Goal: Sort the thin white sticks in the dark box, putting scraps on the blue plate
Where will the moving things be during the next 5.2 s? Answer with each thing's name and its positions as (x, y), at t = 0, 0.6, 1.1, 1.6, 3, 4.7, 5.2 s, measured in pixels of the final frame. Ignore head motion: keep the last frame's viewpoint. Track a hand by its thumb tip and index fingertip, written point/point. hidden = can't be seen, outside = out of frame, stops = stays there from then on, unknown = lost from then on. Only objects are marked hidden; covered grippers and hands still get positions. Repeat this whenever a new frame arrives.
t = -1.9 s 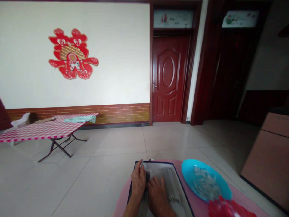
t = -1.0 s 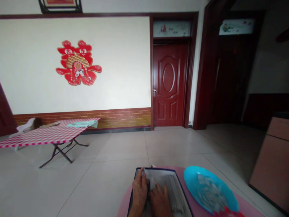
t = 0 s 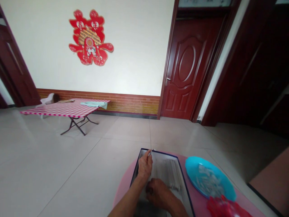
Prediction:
translucent white pen barrel: (149, 154) (150, 153) (151, 153) (150, 154) (152, 154) (160, 158) (161, 159)
left hand: (150, 154)/(151, 150) (151, 154)/(152, 150) (152, 154)/(152, 151) (152, 155)/(151, 151) (152, 156)/(153, 152) (159, 160)/(163, 155) (160, 161)/(164, 157)
right hand: (152, 195)/(147, 195) (151, 193)/(145, 191) (154, 197)/(149, 193) (157, 180)/(154, 180) unknown

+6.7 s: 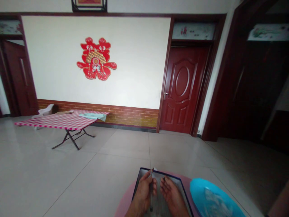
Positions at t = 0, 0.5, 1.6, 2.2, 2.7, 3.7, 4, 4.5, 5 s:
left hand: (156, 175)/(155, 172) (155, 177)/(153, 173) (155, 178)/(153, 172) (155, 176)/(153, 172) (151, 174)/(149, 168) (152, 174)/(150, 169) (154, 174)/(152, 170) (155, 175)/(155, 171) (160, 181)/(160, 176)
right hand: (165, 179)/(164, 178) (163, 179)/(163, 178) (207, 212)/(205, 209) (205, 201)/(202, 199) outside (150, 214)/(146, 214) (162, 194)/(158, 193) (168, 189)/(164, 186) (172, 187)/(169, 183)

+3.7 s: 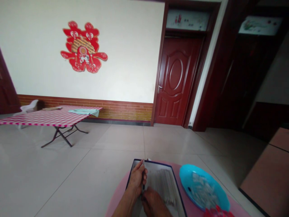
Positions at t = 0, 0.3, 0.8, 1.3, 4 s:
translucent white pen barrel: (143, 175) (143, 173) (146, 174) (148, 177) (157, 181)
translucent white pen cap: hidden hidden (158, 180) (160, 177) (161, 174)
left hand: (145, 165)/(143, 160) (147, 164)/(146, 161) (148, 165)/(148, 162) (153, 170)/(153, 165) (160, 179)/(162, 186)
right hand: (143, 200)/(140, 200) (155, 181)/(150, 181) (160, 176)/(157, 174) (163, 175)/(161, 171) (162, 172)/(159, 170)

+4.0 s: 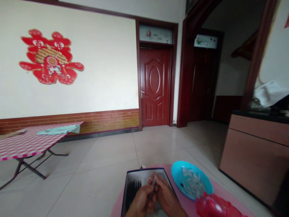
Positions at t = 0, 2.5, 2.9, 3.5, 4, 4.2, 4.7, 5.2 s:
left hand: (154, 184)/(157, 191) (156, 182)/(158, 184) (157, 185)/(157, 187) (156, 182)/(158, 194) (157, 187)/(158, 197) (150, 194)/(151, 201) outside outside

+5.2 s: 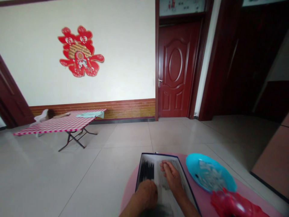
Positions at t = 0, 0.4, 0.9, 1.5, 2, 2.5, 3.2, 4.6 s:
left hand: (155, 193)/(156, 194) (150, 166)/(152, 166) (150, 169)/(151, 168) (150, 164)/(152, 166) (155, 168)/(156, 171) (154, 169)/(156, 172) (156, 172)/(157, 174) (158, 172)/(158, 174)
right hand: (165, 164)/(162, 163) (162, 169)/(159, 170) (157, 195)/(153, 196) (155, 190)/(151, 191) (159, 185)/(152, 176) (159, 182)/(152, 174) (170, 175)/(164, 174) (163, 175)/(158, 170)

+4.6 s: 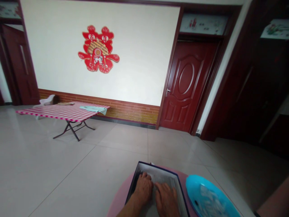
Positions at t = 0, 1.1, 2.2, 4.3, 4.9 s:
translucent white pen barrel: hidden (159, 178) hidden (141, 162) (154, 164)
thin black pen refill: hidden hidden hidden (146, 177) (166, 170)
left hand: (153, 186)/(153, 188) (153, 176)/(157, 174) (167, 186)/(168, 180) (143, 161)/(143, 158) (152, 168)/(155, 165)
right hand: (158, 191)/(153, 185) (166, 181)/(164, 178) (167, 182)/(165, 181) (142, 190)/(138, 192) (172, 170)/(169, 168)

